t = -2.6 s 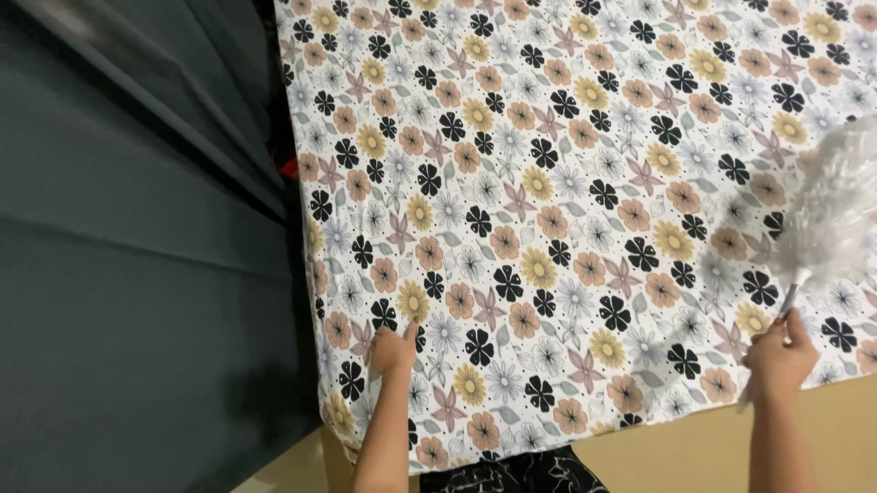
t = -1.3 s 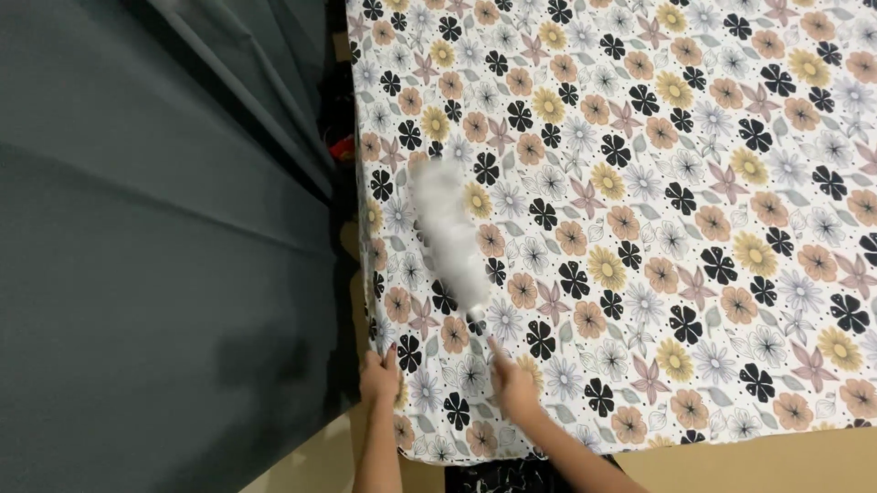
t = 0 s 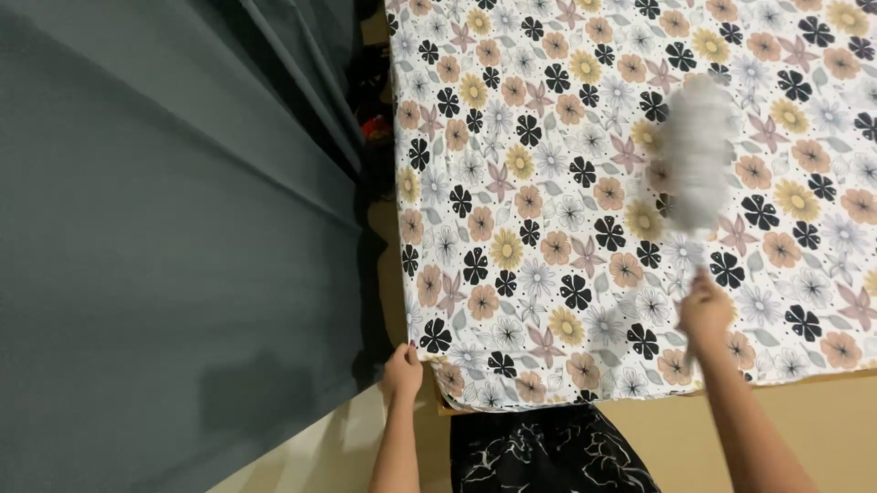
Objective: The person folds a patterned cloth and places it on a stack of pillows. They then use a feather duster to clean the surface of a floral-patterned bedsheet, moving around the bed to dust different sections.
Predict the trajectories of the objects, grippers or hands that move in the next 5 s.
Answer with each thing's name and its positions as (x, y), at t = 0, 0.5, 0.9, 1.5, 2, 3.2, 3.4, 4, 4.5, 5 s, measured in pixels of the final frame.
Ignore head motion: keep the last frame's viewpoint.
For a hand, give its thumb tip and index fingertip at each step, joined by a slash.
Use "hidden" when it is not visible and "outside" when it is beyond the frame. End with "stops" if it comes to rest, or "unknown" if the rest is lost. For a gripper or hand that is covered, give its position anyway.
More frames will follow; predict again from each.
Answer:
white feather duster: (696, 175) (403, 309) (804, 283) (560, 303) (522, 326) (620, 240) (633, 273) (727, 201) (446, 221) (716, 232)
floral bedsheet: (623, 199) (639, 195) (634, 212) (651, 216) (663, 213) (649, 225) (636, 235) (631, 209) (611, 205) (616, 180)
left hand: (412, 346)/(411, 353) (419, 349)/(416, 353) (422, 349)/(420, 354) (422, 349)/(421, 359) (471, 382)/(456, 392) (471, 403)/(468, 408) (474, 401)/(473, 411) (467, 376)/(461, 383) (424, 307)/(420, 316) (404, 259)/(395, 273)
right hand: (692, 286)/(691, 281) (504, 350)/(488, 329) (724, 382)/(736, 361) (653, 438)/(648, 413) (584, 461)/(576, 429) (609, 366)/(611, 346) (569, 390)/(587, 364) (680, 322)/(690, 307) (502, 334)/(500, 306) (623, 318)/(637, 305)

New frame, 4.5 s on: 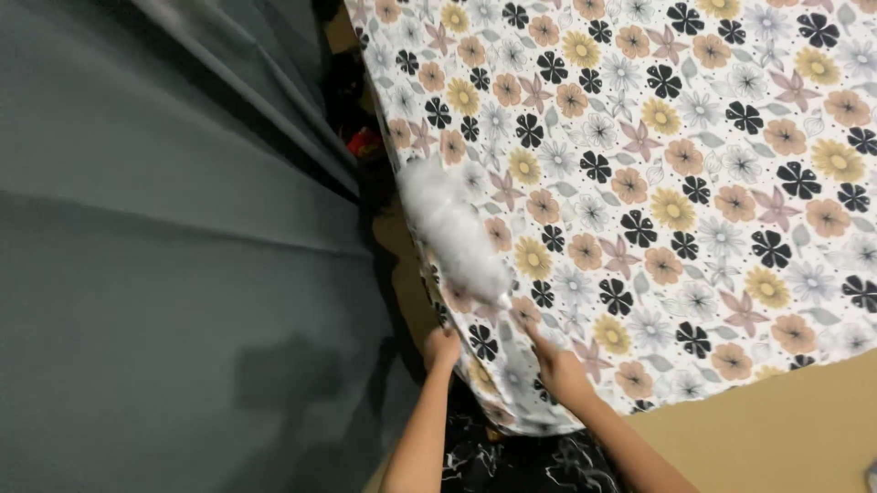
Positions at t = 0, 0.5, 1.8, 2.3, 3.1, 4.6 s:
white feather duster: (462, 244) (759, 217) (685, 158) (572, 169) (645, 219) (595, 162)
floral bedsheet: (630, 192) (632, 166) (602, 151) (611, 163) (598, 165) (635, 49)
left hand: (452, 329)/(449, 338) (422, 284)/(415, 298) (416, 298)/(426, 316) (419, 296)/(430, 312) (420, 297)/(431, 314) (426, 186)/(416, 214)
right hand: (542, 353)/(535, 325) (670, 321)/(681, 303) (611, 265)/(618, 247) (586, 305)/(586, 287) (581, 322)/(587, 310) (552, 283)/(562, 268)

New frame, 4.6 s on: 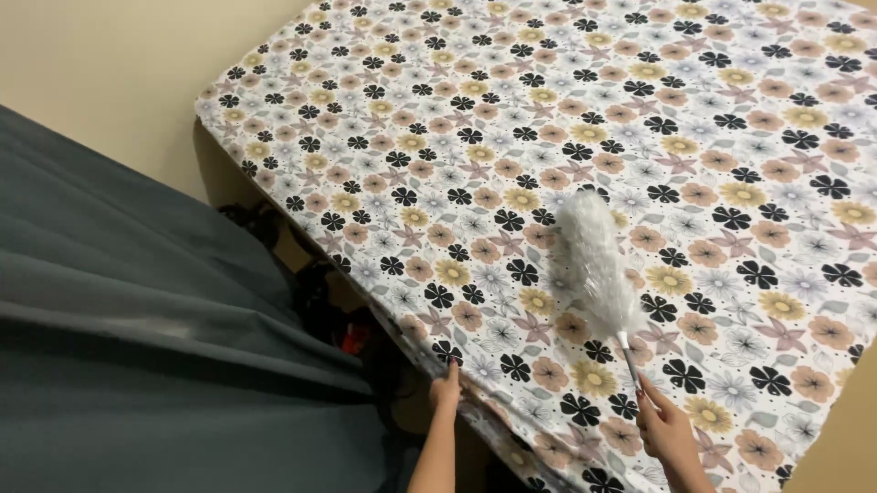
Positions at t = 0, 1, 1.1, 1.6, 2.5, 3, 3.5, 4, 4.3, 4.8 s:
white feather duster: (602, 279) (609, 263) (614, 262) (648, 141) (472, 195) (385, 316) (477, 232) (536, 178) (391, 341) (495, 233)
floral bedsheet: (562, 185) (564, 185) (553, 186) (522, 182) (522, 206) (530, 209) (530, 194) (517, 193) (529, 189) (535, 186)
left hand: (456, 359)/(457, 388) (432, 349)/(441, 372) (423, 341)/(431, 365) (413, 334)/(412, 342) (390, 359)/(398, 366) (444, 360)/(434, 367) (436, 365)/(441, 379) (431, 379)/(442, 388) (443, 381)/(447, 384) (434, 372)/(442, 383)
right hand: (640, 399)/(635, 379) (653, 378)/(648, 370) (656, 370)/(650, 366) (652, 240)/(661, 230) (544, 292)/(534, 270) (493, 383)/(479, 358) (517, 342)/(508, 315) (553, 294)/(548, 281) (501, 410)/(483, 391) (529, 344)/(528, 327)

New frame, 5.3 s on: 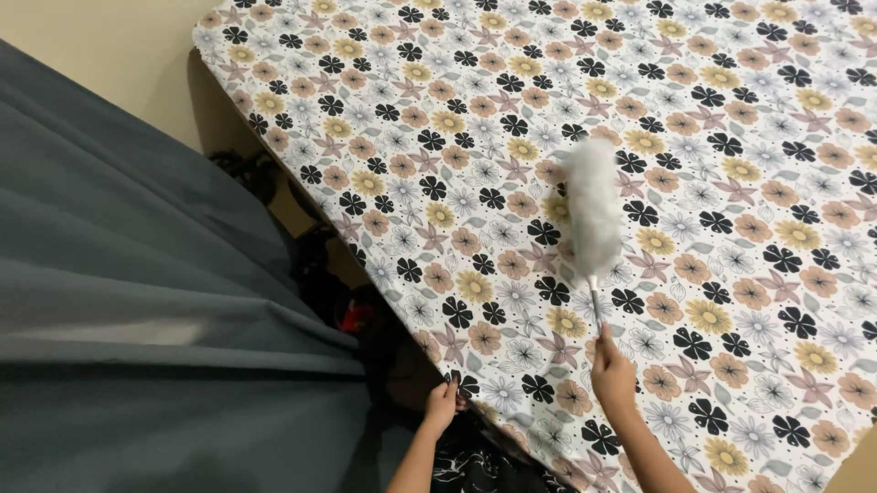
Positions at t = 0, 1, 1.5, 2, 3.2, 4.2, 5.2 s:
white feather duster: (595, 226) (418, 310) (808, 301) (410, 274) (389, 307) (517, 221) (591, 111)
floral bedsheet: (562, 205) (573, 210) (562, 209) (560, 205) (540, 216) (567, 210) (504, 170)
left hand: (457, 378)/(461, 393) (456, 377)/(460, 386) (435, 338)/(427, 343) (427, 354)/(429, 361) (427, 356)/(436, 362) (423, 345)/(427, 351) (373, 311)/(379, 319)
right hand: (591, 354)/(592, 327) (538, 394)/(529, 364) (726, 327)/(727, 320) (510, 353)/(500, 341) (498, 386)/(485, 366) (571, 338)/(565, 331) (583, 203)/(583, 194)

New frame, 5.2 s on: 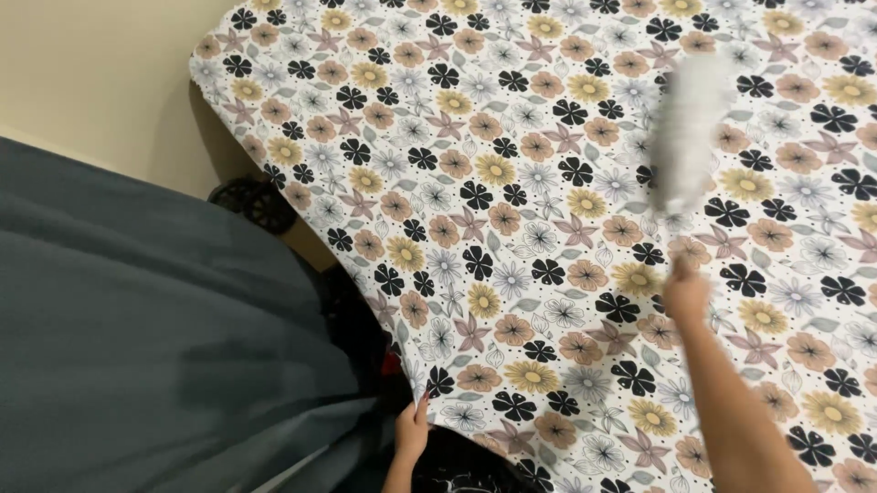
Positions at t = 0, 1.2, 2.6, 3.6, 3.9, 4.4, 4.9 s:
white feather duster: (685, 153) (607, 259) (714, 142) (405, 275) (448, 229) (401, 332) (400, 355)
floral bedsheet: (569, 219) (565, 274) (560, 180) (539, 212) (545, 215) (555, 216) (588, 230)
left hand: (426, 396)/(432, 398) (432, 389)/(443, 390) (407, 329)/(407, 337) (395, 345)/(407, 347) (397, 343)/(410, 346) (392, 354)/(403, 355) (398, 377)/(416, 373)
right hand: (673, 269)/(672, 255) (612, 395)/(609, 373) (680, 248)/(678, 244) (509, 377)/(496, 353) (535, 354)/(530, 327) (518, 426)/(507, 397) (518, 453)/(506, 425)

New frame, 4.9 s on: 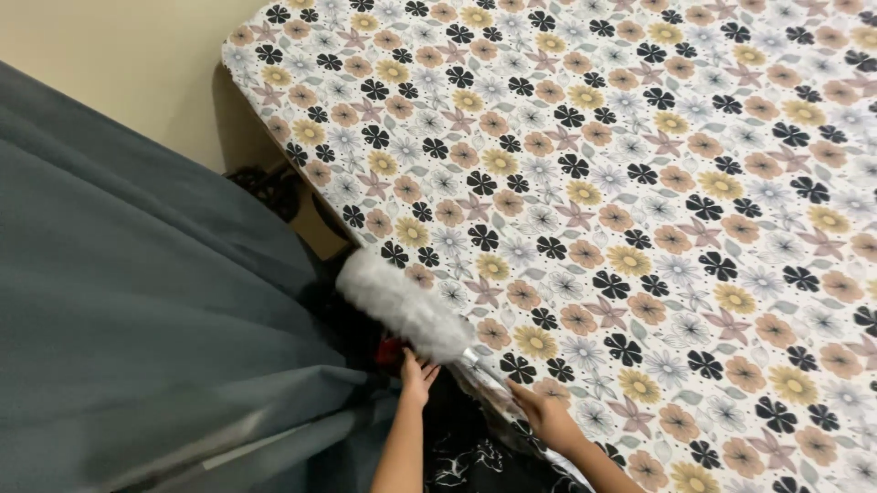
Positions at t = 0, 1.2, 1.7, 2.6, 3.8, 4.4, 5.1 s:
white feather duster: (415, 315) (689, 95) (378, 185) (501, 143) (375, 119) (424, 67) (398, 62)
floral bedsheet: (589, 212) (518, 90) (495, 72) (493, 105) (459, 15) stops
left hand: (406, 347)/(422, 347) (389, 264)/(384, 279) (378, 277)/(378, 286) (380, 274)/(385, 284) (414, 231)/(357, 236) (412, 227)/(357, 233) (417, 242)/(414, 261)
right hand: (523, 406)/(512, 382) (658, 186)/(667, 174) (478, 252)/(468, 235) (498, 250)/(499, 243) (452, 203)/(446, 178) (472, 153)/(470, 140) (469, 129)/(467, 121)

